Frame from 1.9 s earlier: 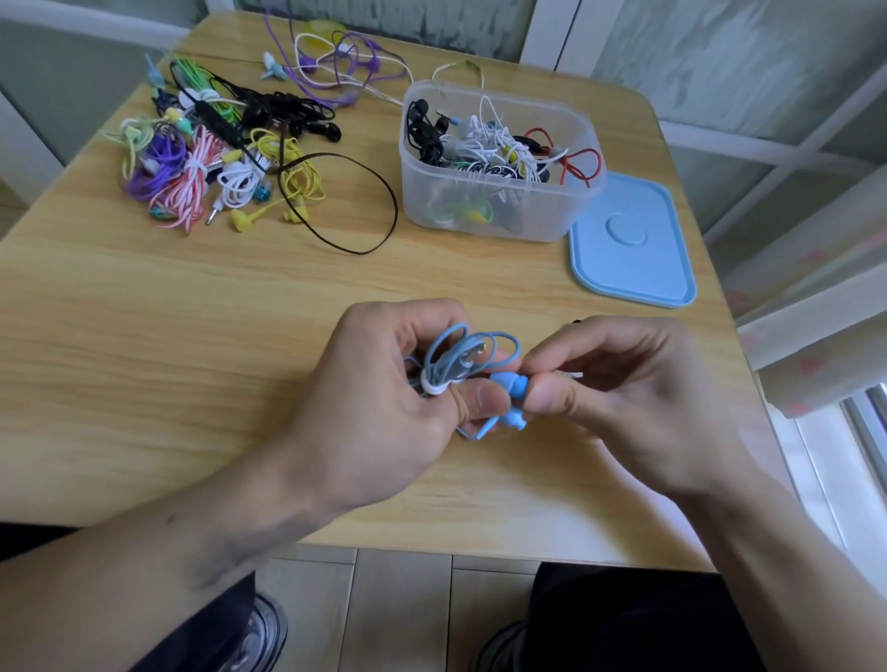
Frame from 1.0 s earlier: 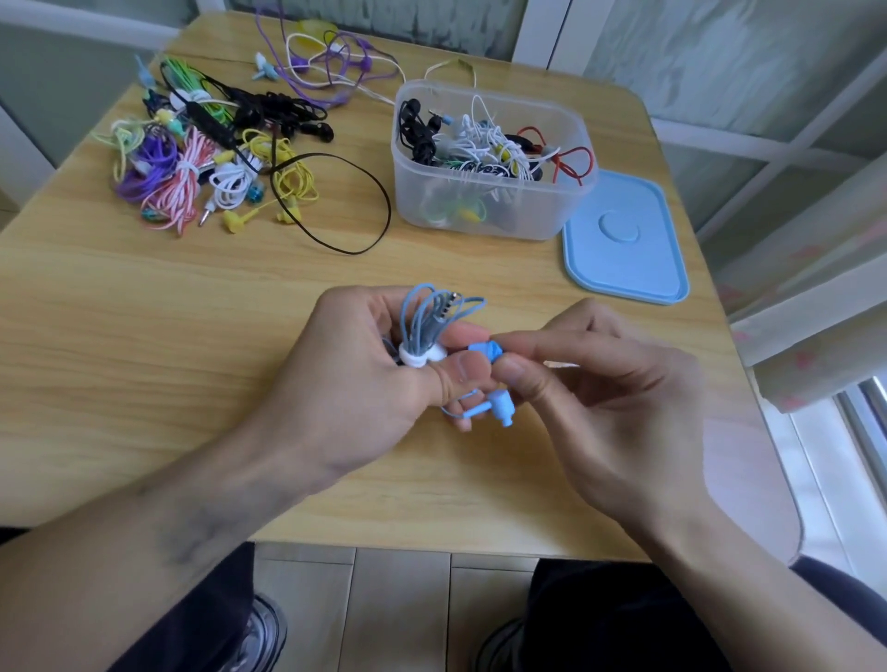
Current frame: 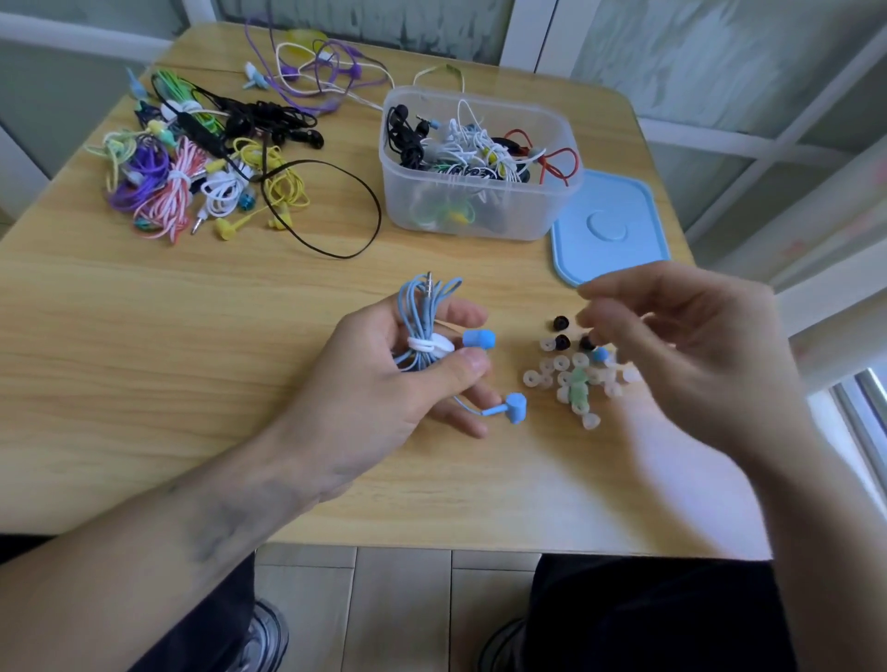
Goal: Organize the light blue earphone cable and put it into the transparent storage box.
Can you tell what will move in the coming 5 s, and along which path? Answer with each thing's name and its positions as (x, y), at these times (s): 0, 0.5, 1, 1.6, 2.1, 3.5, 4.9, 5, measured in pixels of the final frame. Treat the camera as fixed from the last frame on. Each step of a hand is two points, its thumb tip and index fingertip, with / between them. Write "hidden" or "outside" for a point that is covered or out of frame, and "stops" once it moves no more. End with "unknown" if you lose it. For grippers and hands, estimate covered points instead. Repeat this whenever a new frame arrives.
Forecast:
light blue earphones: (430, 339) (457, 358) (451, 353) (439, 341) (400, 327) (409, 331) (416, 351) (420, 346)
blue silicone ear tip: (486, 338) (501, 350) (468, 343) (460, 334) (418, 325) (433, 327) (438, 354) (442, 345)
blue silicone ear tip: (600, 356) (605, 341) (609, 329) (519, 372) (502, 352) (491, 351) (486, 380) (491, 371)
left hand: (488, 357)/(488, 325) (527, 420)/(511, 346) (503, 390)/(507, 333) (490, 362)/(501, 327) (461, 326)/(462, 332) (482, 341)/(482, 329) (476, 362)/(489, 358) (481, 358)/(492, 351)
right hand: (592, 307)/(582, 300) (606, 357)/(602, 356) (621, 318)/(619, 335) (520, 395)/(518, 373) (491, 374)/(496, 349) (505, 363)/(504, 345) (494, 385)/(495, 368) (496, 390)/(490, 374)

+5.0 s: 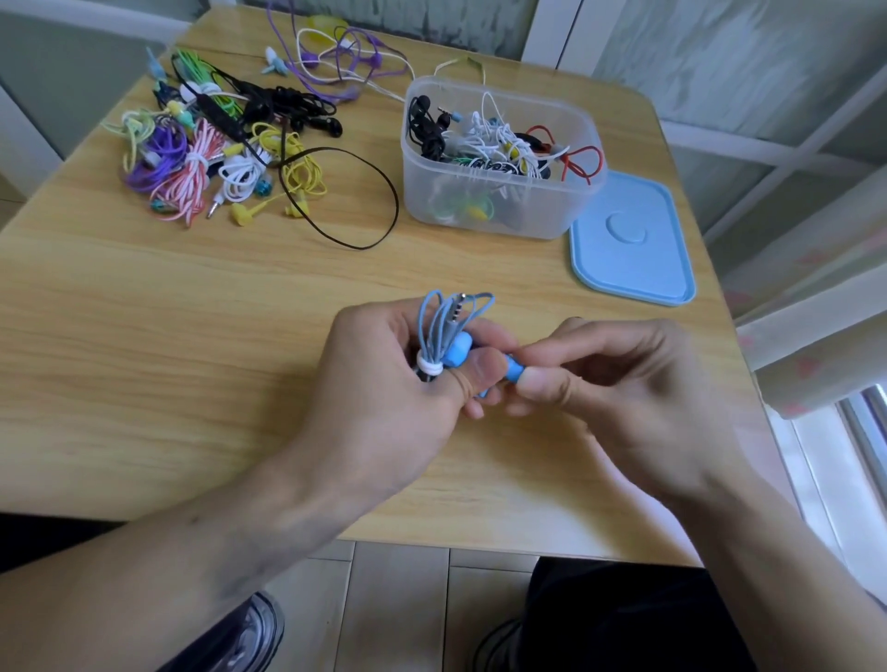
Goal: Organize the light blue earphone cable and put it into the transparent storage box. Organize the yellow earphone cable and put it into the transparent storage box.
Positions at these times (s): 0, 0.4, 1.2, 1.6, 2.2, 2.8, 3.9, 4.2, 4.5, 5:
light blue earphones: (443, 341) (457, 331) (439, 322) (461, 292) (518, 28) (517, 104) stops
yellow earphones: (291, 170) (291, 170) (291, 170) (291, 170) (291, 170) (291, 170) (342, 115) (360, 146) (365, 158) (358, 136)
black ear-hook earphones: (283, 163) (283, 163) (283, 163) (283, 163) (283, 163) (283, 163) (312, 95) (328, 142) (339, 164) (372, 132)
blue silicone ear tip: (462, 341) (459, 334) (455, 320) (475, 291) hidden hidden hidden hidden hidden hidden
blue silicone ear tip: (514, 370) (514, 349) (511, 335) (520, 298) hidden hidden hidden hidden hidden hidden
left hand: (500, 355)/(513, 350) (489, 351)/(504, 345) (500, 329)/(502, 320) (507, 296)/(510, 286) (560, 24)/(500, 30) (283, 110)/(307, 74) (320, 121)/(330, 98) (344, 155)/(385, 118) (353, 153)/(351, 55) (369, 107)/(366, 117)
right hand: (516, 389)/(510, 372) (528, 375)/(494, 349) (506, 341)/(511, 343) (529, 307)/(521, 311) (624, 213)/(627, 206) (601, 230)/(603, 228) (481, 225)/(481, 195) (363, 92)/(375, 62) (341, 120)/(374, 101) (376, 91)/(385, 126)

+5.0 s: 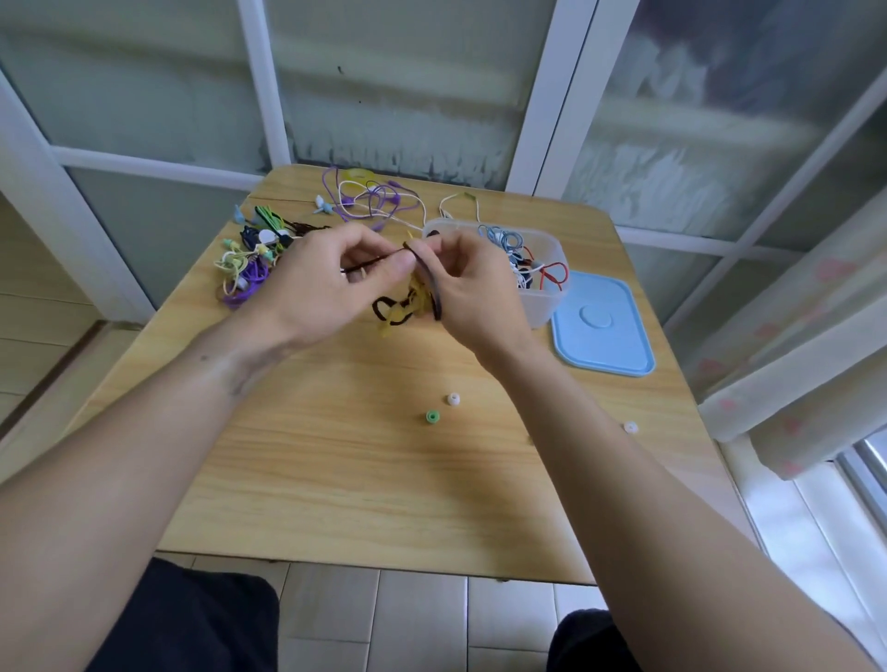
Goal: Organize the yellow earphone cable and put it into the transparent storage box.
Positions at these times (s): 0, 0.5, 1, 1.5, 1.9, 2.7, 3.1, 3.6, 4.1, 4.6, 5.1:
yellow earphones: (410, 288) (423, 257) (477, 242) (495, 313) (519, 355) (491, 418) (490, 392) (501, 397) (502, 403) (511, 417) (511, 420)
black ear-hook earphones: (405, 266) (401, 278) (350, 302) stops
left hand: (406, 256)/(403, 260) (395, 245)/(397, 279) (337, 271)/(333, 240) (513, 352)/(491, 272) (501, 328)/(459, 337) (539, 410)/(531, 438) (527, 425)/(506, 413) (515, 399)/(520, 410) (517, 401)/(527, 410) (525, 423)/(532, 426) (527, 427)/(535, 430)
right hand: (410, 245)/(415, 264) (441, 260)/(439, 241) (493, 240)/(505, 219) (515, 299)/(485, 285) (528, 342)/(497, 357) (538, 444)/(525, 428) (549, 445)/(544, 408) (596, 481)/(606, 459) (602, 431)/(603, 431) (623, 438)/(615, 432) (644, 428)/(632, 422)

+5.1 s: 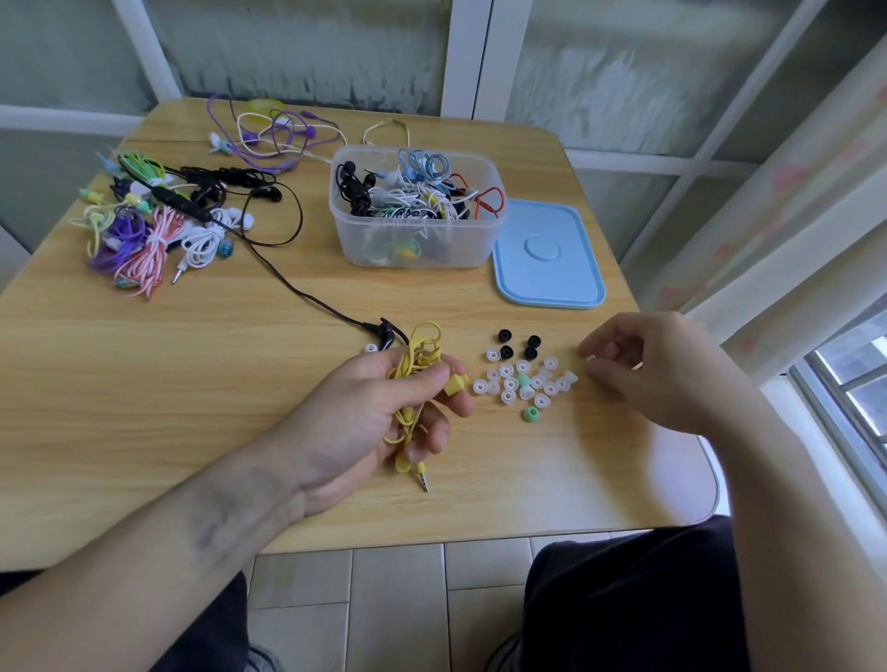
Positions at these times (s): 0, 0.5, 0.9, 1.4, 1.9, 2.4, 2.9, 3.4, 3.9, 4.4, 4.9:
yellow earphones: (417, 371) (418, 361) (408, 354) (415, 362) (425, 380) (418, 385) (421, 385) (402, 370) (392, 352) (376, 361) (385, 362)
white silicone ear tip: (590, 360) (488, 375) (485, 358) (474, 373) (482, 400) (472, 419) (467, 428) (456, 404) (452, 379) (426, 328) hidden
left hand: (453, 377)/(466, 379) (459, 362)/(467, 373) (449, 356)/(458, 367) (457, 368)/(466, 375) (465, 382)/(468, 397) (463, 398)/(461, 404) (460, 398)/(455, 408) (447, 377)/(437, 395) (439, 363)/(439, 380) (417, 334)/(437, 336) (441, 351)/(437, 356)
right hand: (595, 363)/(582, 358) (502, 387)/(492, 363) (496, 367)/(495, 361) (486, 385)/(480, 373) (493, 405)/(482, 393) (483, 427)/(467, 419) (476, 438)/(466, 420) (462, 412)/(459, 401) (454, 380)/(446, 369) (449, 383)/(466, 352) (557, 340)/(559, 341)

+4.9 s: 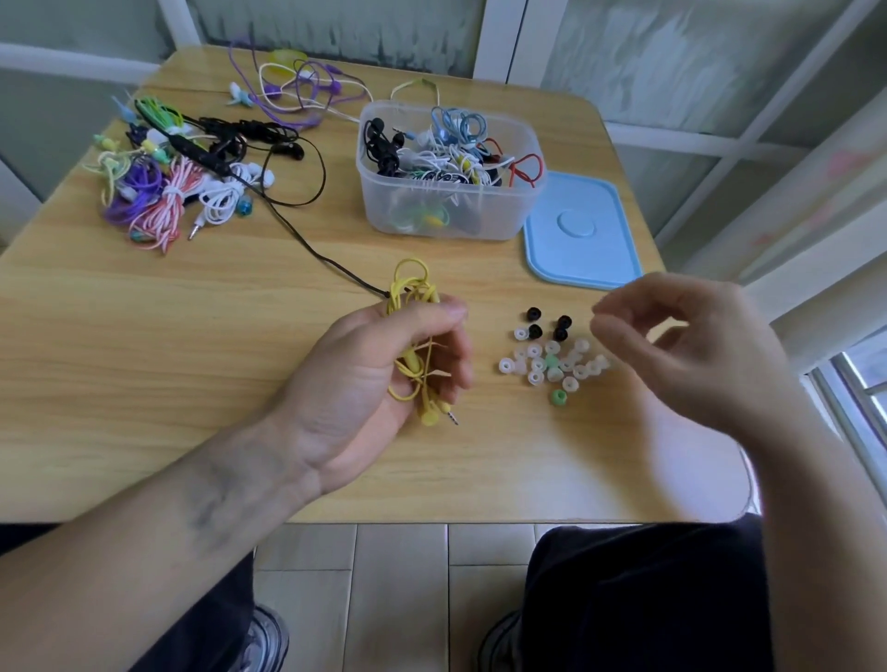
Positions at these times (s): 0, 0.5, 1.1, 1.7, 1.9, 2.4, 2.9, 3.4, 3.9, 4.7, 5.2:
yellow earphones: (414, 333) (406, 334) (408, 329) (402, 326) (418, 308) (438, 339) (434, 330) (431, 330) (424, 323) (425, 340) (412, 336)
white silicone ear tip: hidden hidden hidden hidden hidden hidden hidden (469, 292) (470, 301) (472, 316) (454, 309)
white silicone ear tip: (601, 362) (602, 370) (567, 369) (520, 366) (500, 365) (505, 360) (509, 355) (491, 349) (482, 343) (484, 367) (474, 353)
left hand: (476, 324)/(471, 329) (460, 311)/(459, 312) (442, 321)/(452, 273) (423, 276)/(438, 266) (463, 317)/(447, 256) (498, 360)/(492, 335) (476, 315)/(489, 322) (477, 317)/(489, 313) (468, 307)/(489, 317) (485, 341)/(489, 342) (465, 326)/(470, 329)
right hand: (594, 321)/(596, 322) (605, 371)/(598, 358) (537, 368)/(548, 372) (438, 400)/(441, 384) (467, 379)/(493, 369) (492, 375)/(517, 357) (494, 376)/(502, 334) (491, 370)/(493, 338) (498, 357)/(492, 344) (497, 374)/(486, 365) (490, 361)/(481, 350)

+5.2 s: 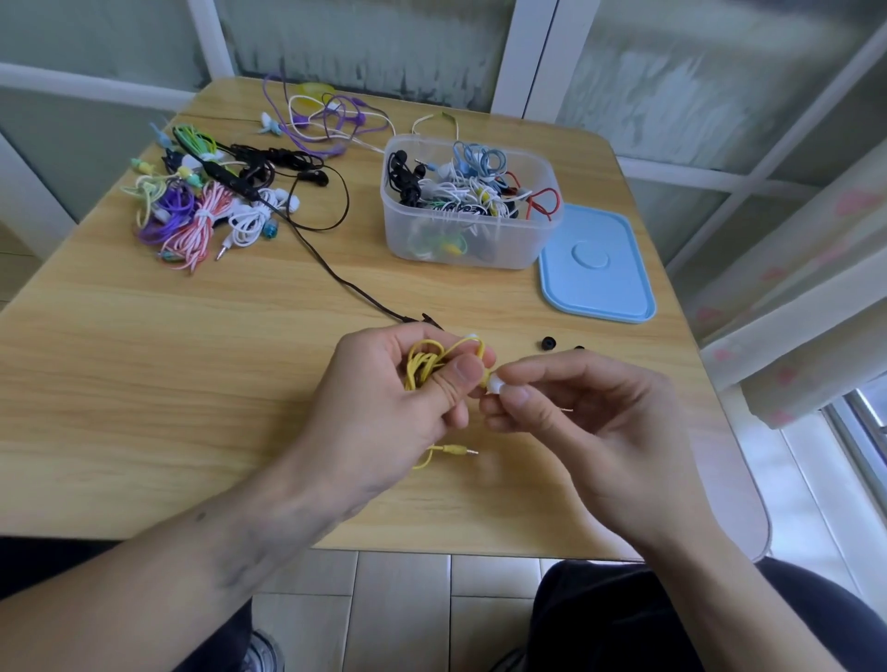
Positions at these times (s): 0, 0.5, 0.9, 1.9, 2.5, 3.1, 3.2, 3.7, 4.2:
yellow earphones: (432, 363) (446, 380) (441, 392) (449, 393) (450, 395) (451, 425) (450, 426) (448, 405) (447, 405)
white silicone ear tip: (474, 338) (495, 360) (491, 373) hidden (499, 380) (506, 410) (506, 412) (493, 366) (501, 365)
white silicone ear tip: (495, 384) (506, 408) (501, 419) (523, 412) (525, 421) (516, 464) (517, 466) (520, 425) (519, 430)
left hand: (485, 355)/(489, 358) (510, 385)/(507, 391) (506, 393)/(507, 404) (514, 412)/(499, 411) (513, 415)/(501, 414) (510, 463)/(495, 458) (518, 462)/(499, 454) (507, 418)/(497, 419) (490, 426)/(499, 428)
right hand: (509, 392)/(501, 380) (514, 421)/(507, 410) (504, 437)/(508, 421) (528, 422)/(522, 393) (525, 442)/(525, 418) (521, 486)/(518, 464) (522, 485)/(518, 460) (531, 422)/(507, 418) (534, 438)/(509, 429)

